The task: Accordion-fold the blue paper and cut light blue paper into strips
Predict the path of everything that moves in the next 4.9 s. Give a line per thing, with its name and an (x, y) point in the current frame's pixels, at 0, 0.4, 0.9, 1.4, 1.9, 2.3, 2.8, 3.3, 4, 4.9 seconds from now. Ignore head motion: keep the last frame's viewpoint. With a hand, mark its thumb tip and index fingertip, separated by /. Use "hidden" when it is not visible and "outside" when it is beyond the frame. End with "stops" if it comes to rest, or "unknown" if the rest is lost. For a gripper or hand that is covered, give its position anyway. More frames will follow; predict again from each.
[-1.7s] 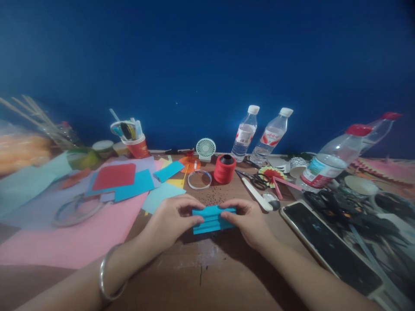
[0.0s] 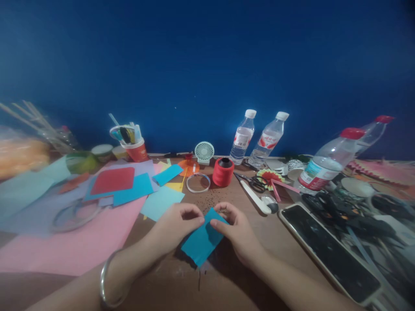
blue pleated paper: (206, 237) (208, 237) (209, 237) (211, 236) (211, 238) (209, 231) (215, 225) (215, 227) (216, 227) (214, 241)
left hand: (204, 220)/(203, 226) (205, 219)/(204, 219) (207, 223)/(209, 221) (209, 226)/(212, 221) (210, 227)/(211, 224) (206, 219)/(205, 217) (207, 221)/(207, 212) (208, 223)/(208, 216) (212, 227)/(212, 217) (212, 225)/(211, 223)
right hand: (210, 222)/(215, 213) (211, 220)/(213, 224) (214, 218)/(215, 221) (213, 220)/(219, 214) (212, 224)/(212, 209) (210, 231)/(214, 206) (211, 227)/(213, 210) (212, 225)/(215, 214) (211, 223)/(215, 218) (215, 215)/(214, 214)

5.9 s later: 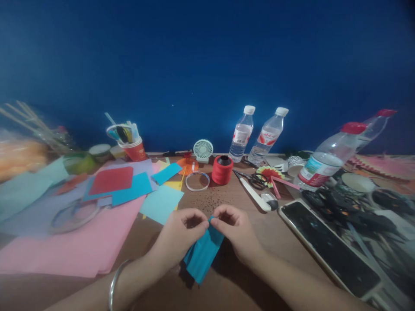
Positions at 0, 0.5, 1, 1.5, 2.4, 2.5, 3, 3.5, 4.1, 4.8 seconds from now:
blue pleated paper: (205, 250) (211, 241) (207, 230) (211, 236) (207, 229) (206, 230) (207, 232) (207, 230) (206, 233) (208, 236)
left hand: (209, 222)/(210, 227) (208, 231)/(212, 225) (200, 221)/(204, 220) (203, 224)/(206, 225) (198, 217)/(201, 221) (198, 218)/(200, 225) (193, 223)/(198, 229) (193, 223)/(199, 228) (190, 225)/(195, 230) (188, 228)/(192, 236)
right hand: (210, 220)/(214, 220) (216, 211)/(220, 216) (213, 218)/(213, 223) (210, 224)/(210, 229) (217, 218)/(215, 221) (216, 219)/(214, 223) (217, 224)/(213, 227) (219, 222)/(214, 225) (220, 227)/(215, 228) (218, 230)/(220, 237)

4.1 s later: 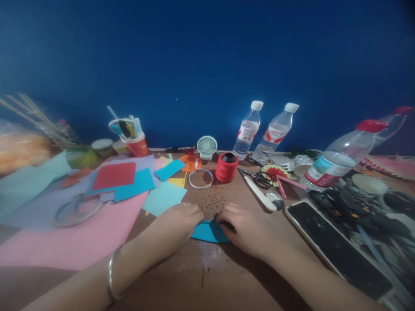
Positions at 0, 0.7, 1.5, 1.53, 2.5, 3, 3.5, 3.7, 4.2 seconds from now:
left hand: (193, 222)/(198, 228) (191, 226)/(195, 233) (184, 230)/(188, 236) (185, 229)/(189, 236) (197, 232)/(197, 237) (191, 230)/(196, 235) (202, 226)/(205, 231) (201, 218)/(207, 220) (198, 220)/(208, 224)
right hand: (224, 226)/(218, 227) (221, 229)/(223, 235) (231, 235)/(232, 240) (230, 235)/(232, 240) (218, 236)/(214, 235) (216, 232)/(214, 235) (218, 226)/(216, 230) (218, 222)/(212, 221) (218, 223)/(215, 215)

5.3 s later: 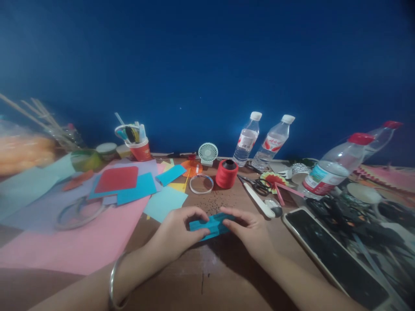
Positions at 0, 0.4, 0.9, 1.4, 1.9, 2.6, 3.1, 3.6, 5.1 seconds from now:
blue pleated paper: (212, 226) (213, 226) (214, 225) (217, 221) (215, 218) (216, 222) (216, 220) (214, 231) (216, 225)
left hand: (205, 230)/(208, 223) (205, 232)/(209, 223) (207, 227)/(209, 219) (209, 227)/(208, 218) (201, 222)/(203, 218) (203, 221)/(206, 215) (200, 212)/(206, 209) (202, 221)/(210, 221) (209, 223)/(214, 221)
right hand: (223, 222)/(221, 210) (221, 226)/(218, 200) (223, 220)/(219, 207) (223, 220)/(222, 212) (224, 218)/(223, 206) (225, 216)/(221, 212) (225, 214)/(222, 210) (221, 222)/(218, 219) (216, 223)/(220, 206)

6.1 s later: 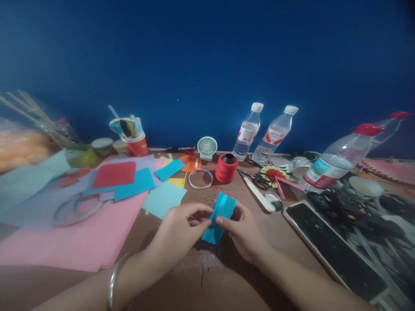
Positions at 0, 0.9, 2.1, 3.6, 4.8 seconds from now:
blue pleated paper: (219, 219) (220, 220) (221, 219) (222, 219) (213, 229)
left hand: (209, 221)/(215, 215) (209, 221)/(217, 213) (210, 229)/(218, 213) (207, 238)/(216, 217) (214, 220)/(214, 219)
right hand: (216, 219)/(220, 206) (215, 220)/(215, 204) (214, 222)/(214, 209) (223, 210)/(225, 204) (217, 214)/(221, 216)

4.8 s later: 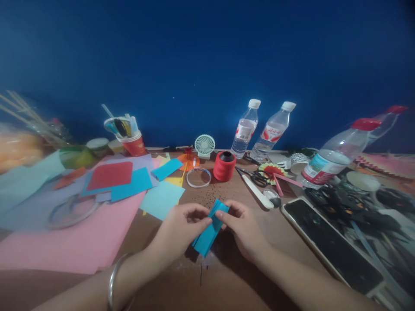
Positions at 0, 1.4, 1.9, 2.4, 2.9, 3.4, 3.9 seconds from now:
blue pleated paper: (211, 228) (209, 238) (206, 241) (207, 230) (210, 226) (211, 224) (213, 221)
left hand: (212, 219)/(212, 217) (213, 221)/(215, 225) (211, 223)/(213, 226) (207, 222)/(212, 224) (205, 220)/(206, 220) (206, 220)/(210, 223) (205, 218)/(208, 217)
right hand: (215, 213)/(219, 215) (213, 216)/(216, 213) (215, 213)/(218, 218) (213, 219)/(214, 220) (217, 218)/(216, 222) (215, 219)/(214, 223) (219, 215)/(219, 219)

